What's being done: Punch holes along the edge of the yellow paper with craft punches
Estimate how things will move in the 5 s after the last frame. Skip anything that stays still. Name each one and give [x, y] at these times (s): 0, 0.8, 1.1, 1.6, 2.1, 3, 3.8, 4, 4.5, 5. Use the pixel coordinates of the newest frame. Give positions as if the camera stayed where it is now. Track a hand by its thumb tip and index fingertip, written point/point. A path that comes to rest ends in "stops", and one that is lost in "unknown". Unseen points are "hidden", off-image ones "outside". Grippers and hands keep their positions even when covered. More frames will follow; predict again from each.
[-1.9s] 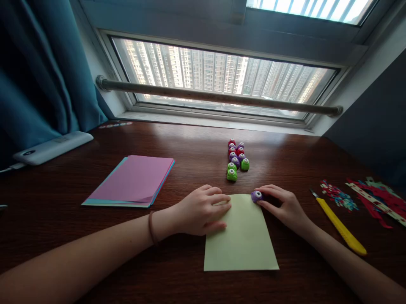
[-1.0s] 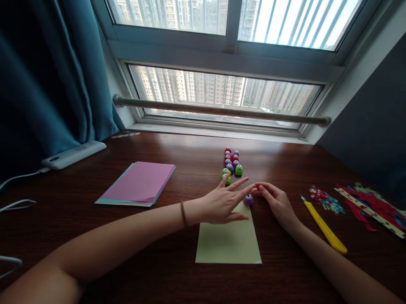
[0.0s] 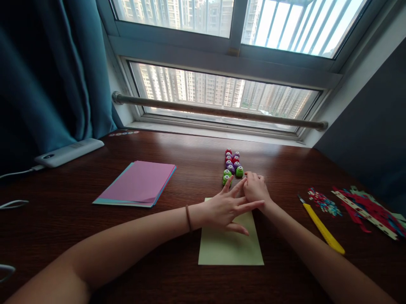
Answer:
purple craft punch: [250, 202] [250, 202] [250, 202] [256, 194] [273, 172] stops
left hand: [249, 238]/[263, 203] [249, 234]/[262, 202] [248, 221]/[253, 189] [242, 212]/[235, 209] [247, 217]/[235, 201] [246, 226]/[236, 205] stops
right hand: [244, 179]/[243, 175] [247, 175]/[244, 172] [252, 191]/[252, 187] [259, 196]/[258, 195] [272, 174]/[273, 173] [249, 203]/[246, 200] [250, 200]/[250, 199] [250, 203]/[250, 202] [250, 201]/[249, 200] [253, 196]/[254, 198]

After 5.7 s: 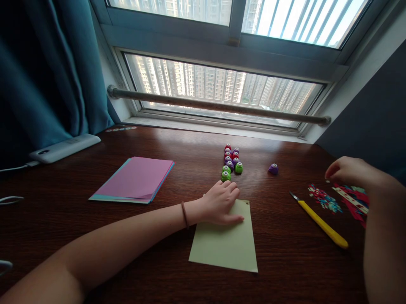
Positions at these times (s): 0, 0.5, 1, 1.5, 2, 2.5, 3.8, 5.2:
pale yellow paper sheet: [225, 230] [226, 229] [226, 230] [227, 224] stops
green craft punch: [226, 177] [226, 177] [226, 177] [234, 179] [250, 188] [250, 191] [250, 191] [247, 196]
left hand: [245, 221]/[234, 201] [245, 221]/[235, 201] [243, 219]/[238, 203] [246, 213]/[231, 192] stops
right hand: [333, 178]/[327, 178] [274, 168]/[271, 168] [237, 187]/[226, 176] [238, 183]/[232, 174] [252, 192]/[250, 184] [253, 196]/[252, 188] [252, 195]/[252, 188] [251, 199]/[248, 192]

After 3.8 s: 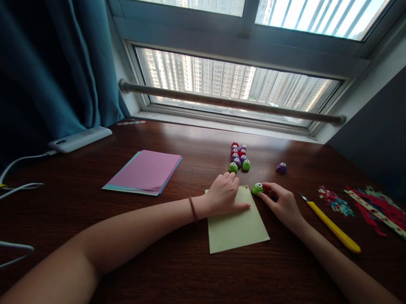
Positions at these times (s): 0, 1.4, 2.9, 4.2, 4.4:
green craft punch: [258, 189] [255, 193] [252, 195] stops
left hand: [253, 208]/[237, 189] [252, 210]/[238, 191] [254, 214]/[247, 191] [253, 213]/[259, 187] [253, 212]/[260, 190]

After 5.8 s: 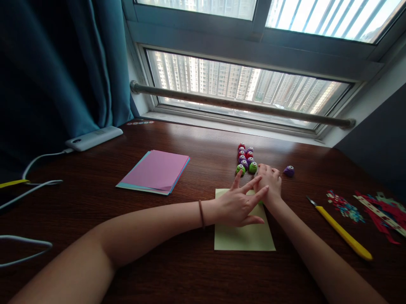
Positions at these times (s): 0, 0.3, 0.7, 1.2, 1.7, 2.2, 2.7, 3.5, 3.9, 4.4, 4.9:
green craft punch: hidden hidden hidden hidden [264, 202] [267, 193] [287, 173] stops
tiny yellow paper cutout: hidden hidden hidden hidden hidden hidden [264, 197] [264, 197] [289, 181] hidden hidden
left hand: [265, 226]/[268, 188] [265, 225]/[268, 188] [265, 224]/[267, 188] [265, 225]/[270, 188] [264, 224]/[272, 189] [261, 227]/[265, 185] [262, 227]/[264, 186] [260, 225]/[264, 191] [260, 224]/[264, 192] [260, 224]/[263, 192] [259, 224]/[261, 194]
right hand: [259, 173]/[259, 168] [258, 174]/[258, 169] [256, 174]/[257, 171] [256, 172]/[256, 169] [268, 187]/[264, 178] [271, 197]/[268, 178] [286, 177]/[292, 172] [265, 196]/[266, 198] [290, 179]/[291, 179] [348, 183]/[343, 182] [333, 177]/[328, 176]

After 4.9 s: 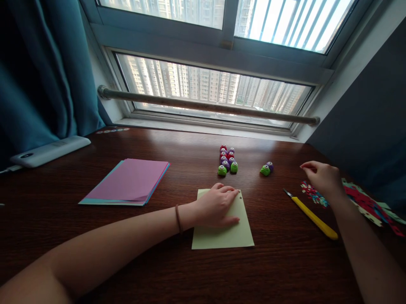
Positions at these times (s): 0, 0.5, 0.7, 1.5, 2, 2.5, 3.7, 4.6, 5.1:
green craft punch: [222, 171] [222, 171] [222, 171] [248, 194] [247, 194] [246, 198] [241, 200] stops
left hand: [240, 222]/[241, 193] [240, 223]/[241, 195] [241, 227]/[241, 196] [242, 225]/[239, 188] [243, 225]/[239, 189] [243, 228]/[239, 192] [242, 226]/[241, 190] [243, 224]/[250, 192] [243, 222]/[246, 187]
right hand: [303, 170]/[300, 169] [225, 176]/[224, 163] [224, 173]/[221, 167] [250, 199]/[249, 189] [249, 199]/[247, 190] [250, 203]/[248, 188] [248, 205]/[245, 187] [250, 195]/[249, 181] [243, 182]/[243, 171]

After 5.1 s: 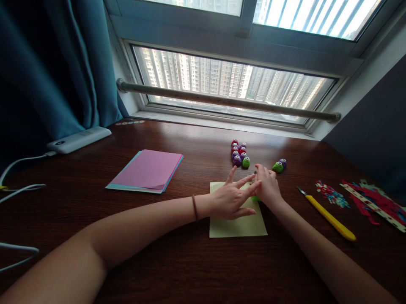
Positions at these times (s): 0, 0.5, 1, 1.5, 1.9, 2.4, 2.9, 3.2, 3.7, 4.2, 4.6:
green craft punch: [255, 198] [255, 197] [256, 197] [258, 196] [261, 191] [276, 177] stops
left hand: [257, 216]/[261, 182] [258, 215]/[262, 183] [257, 215]/[263, 184] [257, 215]/[266, 185] [255, 222]/[263, 183] [253, 225]/[259, 187] [251, 223]/[259, 191] [251, 223]/[259, 192] [250, 223]/[257, 192] [251, 223]/[251, 201] [251, 223]/[252, 202]
right hand: [255, 178]/[255, 167] [254, 184]/[253, 168] [254, 176]/[252, 168] [267, 190]/[261, 180] [262, 194]/[261, 180] [275, 180]/[278, 175] [264, 197]/[258, 199] [265, 199]/[257, 200] [265, 199]/[258, 201] [262, 197]/[258, 196] [259, 197]/[260, 199]

